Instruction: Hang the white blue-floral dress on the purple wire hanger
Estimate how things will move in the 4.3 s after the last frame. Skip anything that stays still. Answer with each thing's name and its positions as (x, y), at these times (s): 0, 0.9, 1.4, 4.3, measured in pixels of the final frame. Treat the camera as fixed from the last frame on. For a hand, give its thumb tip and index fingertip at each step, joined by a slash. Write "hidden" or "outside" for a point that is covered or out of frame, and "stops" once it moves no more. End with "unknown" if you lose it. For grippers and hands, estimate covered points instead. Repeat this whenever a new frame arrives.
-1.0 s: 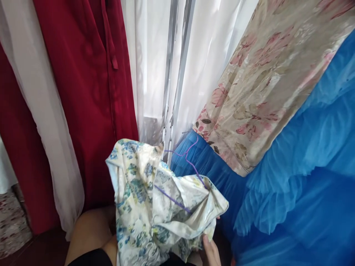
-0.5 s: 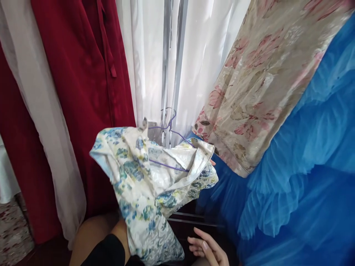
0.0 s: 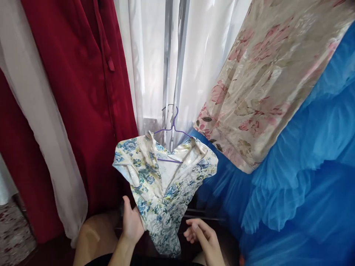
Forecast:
white blue-floral dress: hidden (164, 190) (167, 191) (181, 226)
right hand: (193, 220)/(185, 222) (174, 204)/(174, 213) (175, 206)/(175, 217) (199, 220)/(198, 211)

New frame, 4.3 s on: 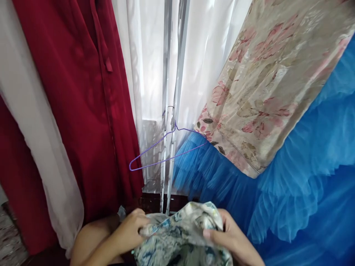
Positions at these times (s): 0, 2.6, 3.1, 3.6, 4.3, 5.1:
white blue-floral dress: (183, 238) hidden hidden (151, 196) (159, 195) (159, 195)
purple wire hanger: (172, 146) hidden hidden (162, 145) stops

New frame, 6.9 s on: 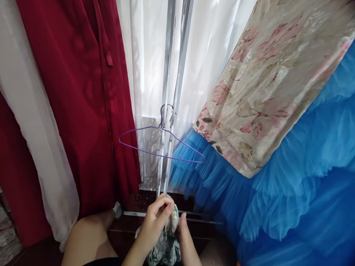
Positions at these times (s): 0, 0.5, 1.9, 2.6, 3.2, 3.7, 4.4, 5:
white blue-floral dress: (168, 240) (188, 231) (163, 183) (143, 203) (83, 225) (159, 178) (160, 189) (159, 191)
purple wire hanger: (162, 143) (162, 143) (162, 143) (108, 139) (120, 179) (180, 134) (171, 145) (171, 145)
left hand: (173, 202)/(174, 210) (160, 240)/(155, 244) (137, 133)/(133, 134) (113, 121)/(125, 135) (176, 149)/(166, 160) (132, 144)/(149, 151) (158, 210)/(158, 197) (142, 204)/(137, 199)
right hand: (175, 216)/(167, 225) (203, 202)/(208, 208) (192, 149)/(187, 153) (161, 204)/(159, 189) (165, 198)/(173, 157) (202, 160)/(208, 142) (166, 205)/(166, 215) (171, 204)/(171, 217)

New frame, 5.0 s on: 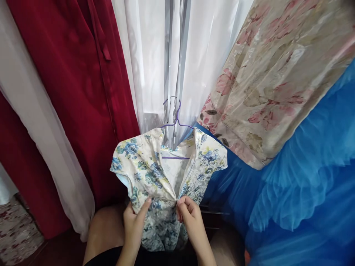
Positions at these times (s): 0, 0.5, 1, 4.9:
white blue-floral dress: (166, 186) (176, 183) (171, 183) (197, 234)
left hand: (151, 199)/(145, 194) (182, 210)/(182, 214) (173, 219)/(174, 222) (145, 200)/(146, 203)
right hand: (179, 198)/(180, 210) (184, 200)/(183, 212) (182, 131)/(181, 138) (235, 256)/(233, 251)

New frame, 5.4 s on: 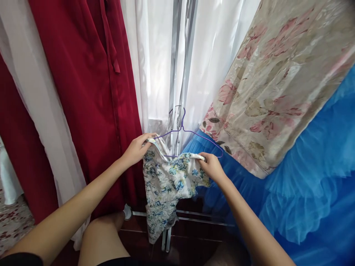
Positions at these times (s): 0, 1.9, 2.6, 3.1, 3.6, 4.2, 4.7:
white blue-floral dress: (169, 185) hidden hidden (158, 187) (161, 192) (165, 192) (163, 184)
purple wire hanger: (182, 143) hidden hidden (165, 141) stops

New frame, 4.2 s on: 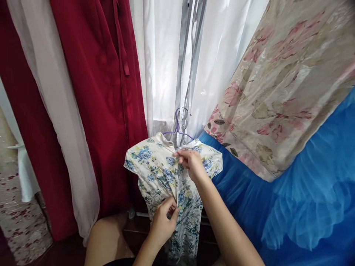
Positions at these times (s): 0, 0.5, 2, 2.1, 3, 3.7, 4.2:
white blue-floral dress: (173, 192) (172, 185) (208, 248) (210, 242) (170, 191) (175, 187) (135, 224)
purple wire hanger: (177, 138) (177, 138) (177, 138) (177, 138) (177, 138) (177, 138) (129, 170)
left hand: (179, 209)/(177, 215) (172, 153)/(176, 148) (196, 248)/(199, 238) (185, 238)/(181, 237) (134, 157)/(134, 159) (154, 133)/(151, 136) (152, 125)/(149, 140)
right hand: (179, 150)/(176, 156) (180, 150)/(176, 156) (215, 228)/(210, 227) (223, 214)/(226, 218) (194, 144)/(191, 142) (213, 144)/(215, 150) (178, 179)/(171, 157)

